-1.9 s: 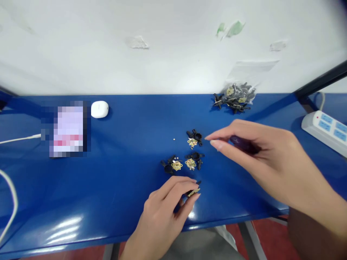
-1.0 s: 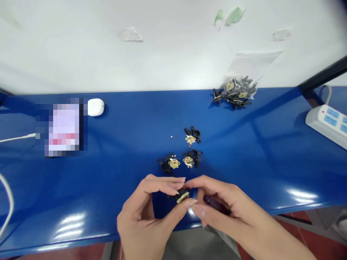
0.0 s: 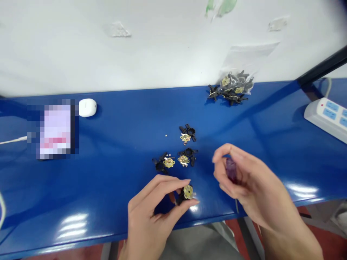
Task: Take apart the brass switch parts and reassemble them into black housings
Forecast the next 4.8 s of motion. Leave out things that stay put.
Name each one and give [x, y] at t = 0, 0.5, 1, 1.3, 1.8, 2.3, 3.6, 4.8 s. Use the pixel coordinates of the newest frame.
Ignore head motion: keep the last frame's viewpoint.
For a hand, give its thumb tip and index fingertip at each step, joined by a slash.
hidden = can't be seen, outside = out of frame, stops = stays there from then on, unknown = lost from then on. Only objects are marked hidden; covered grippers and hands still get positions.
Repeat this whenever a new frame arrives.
purple-handled screwdriver: [233, 176] [237, 176] [230, 176] [225, 177] [223, 174] [223, 173] [222, 169] [220, 168]
left hand: [193, 198]/[191, 187] [188, 193]/[191, 190] stops
right hand: [228, 151]/[217, 167] [269, 158]/[262, 193] [255, 160]/[250, 198] [243, 167]/[230, 179] [247, 151]/[235, 190] [250, 149]/[241, 191] [254, 143]/[231, 167] [250, 147]/[238, 177]

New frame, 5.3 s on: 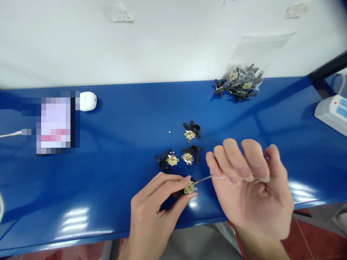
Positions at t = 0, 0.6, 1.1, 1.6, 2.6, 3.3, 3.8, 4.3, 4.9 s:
purple-handled screwdriver: [234, 169] [234, 168] [233, 168] [260, 184] [224, 214] [214, 209] [208, 196] [212, 202] [202, 203]
black plastic housing: [183, 190] [182, 189] [183, 190] [192, 190] [188, 186] stops
brass switch plate: [190, 187] [188, 185] [191, 185] [192, 185] [190, 177] stops
tiny brass screw: hidden hidden hidden hidden [181, 198] hidden hidden hidden [173, 191]
left hand: [190, 191]/[194, 186] [189, 189]/[194, 179] [189, 189]/[196, 182] [186, 188]/[197, 180] [174, 197]/[192, 200] [172, 186]/[193, 193] [167, 191]/[186, 194] [171, 190]/[176, 206] [169, 184]/[175, 202]
right hand: [276, 141]/[262, 181] [264, 142]/[265, 179] [260, 145]/[263, 180] [301, 159]/[292, 213] [197, 204]/[184, 199] [187, 207]/[174, 190] [185, 212]/[172, 203] [198, 215]/[190, 219] [189, 191]/[179, 197]

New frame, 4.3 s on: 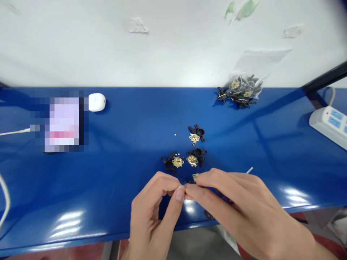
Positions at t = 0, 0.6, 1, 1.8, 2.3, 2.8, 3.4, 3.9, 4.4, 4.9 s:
purple-handled screwdriver: [222, 199] [211, 200] [211, 199] [215, 197] [209, 177] [187, 132] [185, 133] [185, 133] [211, 143] [217, 179]
black plastic housing: [191, 183] [191, 183] [191, 183] [191, 183] [191, 183] [191, 183] [191, 183] [191, 183] [191, 183] [198, 186]
tiny brass screw: hidden [183, 189] [190, 194] [187, 185] [186, 180] [178, 135] stops
left hand: [180, 189]/[186, 204] [177, 183]/[183, 201] [189, 192]/[191, 207] [191, 190]/[194, 204] [184, 179]/[189, 183] [180, 180]/[182, 177] [179, 180]/[182, 177] [179, 179]/[182, 177] [188, 188]/[191, 179] [193, 191]/[197, 178]
right hand: [213, 208]/[199, 216] [200, 188]/[188, 196] [208, 188]/[204, 202] [210, 186]/[204, 199] [196, 178]/[193, 182] [187, 133]/[184, 134] [185, 134]/[181, 135] [183, 133]/[180, 134] [201, 147]/[196, 145] [204, 182]/[202, 179]

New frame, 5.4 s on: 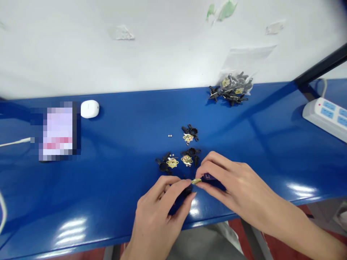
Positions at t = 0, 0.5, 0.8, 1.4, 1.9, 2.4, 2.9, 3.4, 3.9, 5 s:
purple-handled screwdriver: [210, 178] [228, 157] [203, 128] [181, 115] [179, 118] stops
brass switch plate: [196, 181] [199, 164] [182, 134] [168, 126] [168, 130] stops
right hand: [200, 181]/[200, 182] [200, 164]/[201, 166] [184, 134]/[178, 134] [168, 124]/[170, 126] [168, 128]/[170, 129] [167, 130]/[171, 130] [168, 130]/[173, 129] stops

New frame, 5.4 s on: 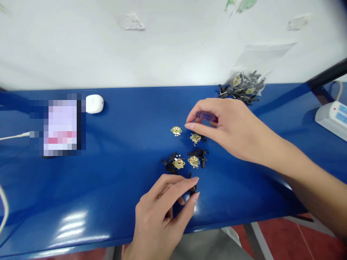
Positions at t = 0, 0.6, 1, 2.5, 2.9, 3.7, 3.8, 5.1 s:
purple-handled screwdriver: [208, 117] [239, 187] [237, 190] [247, 177] [205, 127] [191, 123] [191, 123] [226, 187]
small metal contact piece: hidden [200, 189] [203, 191] [207, 174] [183, 133] [178, 129] [179, 129] hidden
left hand: [190, 195]/[199, 184] [195, 197]/[196, 177] [195, 196]/[200, 182] [197, 198]/[199, 186] [196, 198]/[202, 186] [196, 199]/[203, 188] [196, 198]/[203, 185] [192, 194]/[195, 182]
right hand: [188, 126]/[190, 128] [211, 190]/[207, 191] [211, 196]/[206, 190] [212, 179]/[208, 174] [188, 136]/[186, 134] [181, 129]/[178, 129] [181, 130]/[178, 130] [202, 197]/[195, 185]

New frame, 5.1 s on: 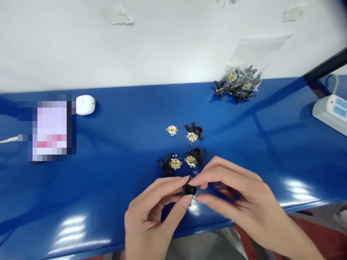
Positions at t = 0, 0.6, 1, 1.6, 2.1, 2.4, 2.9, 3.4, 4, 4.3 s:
purple-handled screwdriver: [223, 188] [219, 182] [216, 184] [220, 188] [218, 190] [213, 208] [245, 181] [207, 130] [183, 123] [184, 122]
black plastic housing: [190, 188] [187, 184] [186, 183] [185, 182] [186, 185] [184, 188] [181, 189] [181, 192] stops
tiny metal spring: hidden hidden hidden hidden hidden hidden [201, 168] [178, 132] [166, 132] [154, 140]
left hand: [189, 196]/[191, 183] [185, 192]/[187, 179] [186, 191]/[189, 181] [181, 189]/[182, 179] [186, 193]/[189, 181] [186, 196]/[188, 188] [183, 193]/[185, 186] [186, 195]/[187, 186] [188, 195]/[189, 188] [188, 196]/[189, 189]
right hand: [199, 199]/[191, 188] [198, 192]/[191, 185] [196, 191]/[187, 182] [192, 189]/[188, 181] [196, 190]/[188, 186] [199, 207]/[182, 192] [216, 178]/[205, 175] [186, 135]/[182, 136] [170, 130]/[170, 134] [171, 129]/[170, 132]

